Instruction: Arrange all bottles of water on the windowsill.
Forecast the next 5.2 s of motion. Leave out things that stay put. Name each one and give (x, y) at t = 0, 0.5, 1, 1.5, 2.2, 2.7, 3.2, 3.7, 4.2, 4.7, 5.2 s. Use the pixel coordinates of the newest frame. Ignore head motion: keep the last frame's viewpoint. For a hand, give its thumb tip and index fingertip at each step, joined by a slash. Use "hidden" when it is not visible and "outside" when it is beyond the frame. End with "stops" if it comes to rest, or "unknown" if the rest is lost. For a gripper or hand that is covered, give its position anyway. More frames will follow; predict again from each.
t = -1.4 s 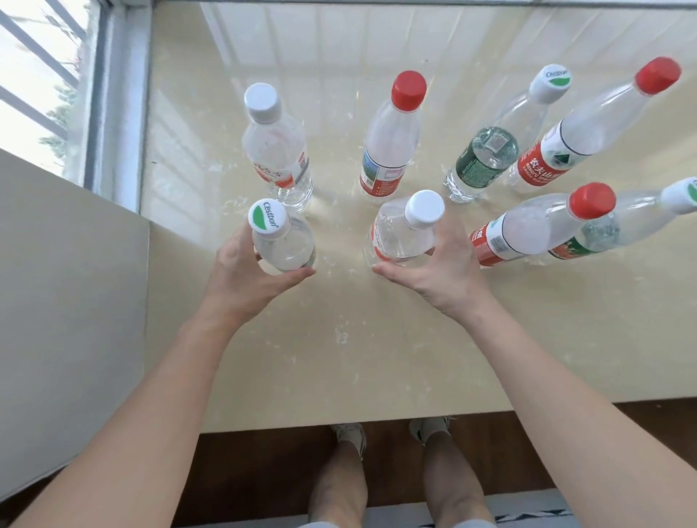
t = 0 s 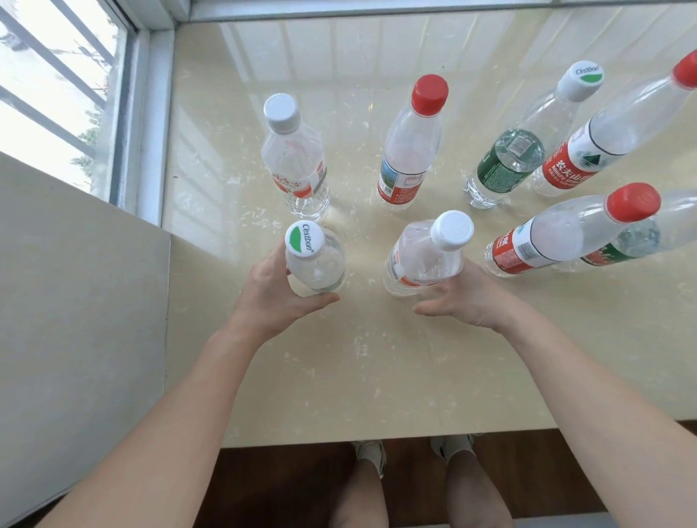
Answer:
clear bottle with white-green cap and green label: (525, 143) (525, 143) (525, 143) (525, 143) (525, 143) (525, 143) (525, 143) (525, 143) (525, 143) (537, 136) (535, 140)
left hand: (335, 300)/(313, 250) (258, 222)/(236, 165) (307, 163)/(302, 105) (324, 168)/(295, 135) (327, 170)/(308, 123) (323, 168)/(305, 123) (322, 164)/(310, 112) (293, 114)/(251, 3) (627, 99)/(602, 39) (596, 133)/(544, 100) (575, 142)/(560, 103)
right hand: (416, 312)/(409, 267) (489, 191)/(480, 136) (385, 149)/(416, 93) (367, 145)/(410, 103) (374, 139)/(414, 127) (380, 148)/(430, 104) (438, 146)/(490, 85) outside outside (648, 125)/(646, 83) (638, 142)/(633, 100)

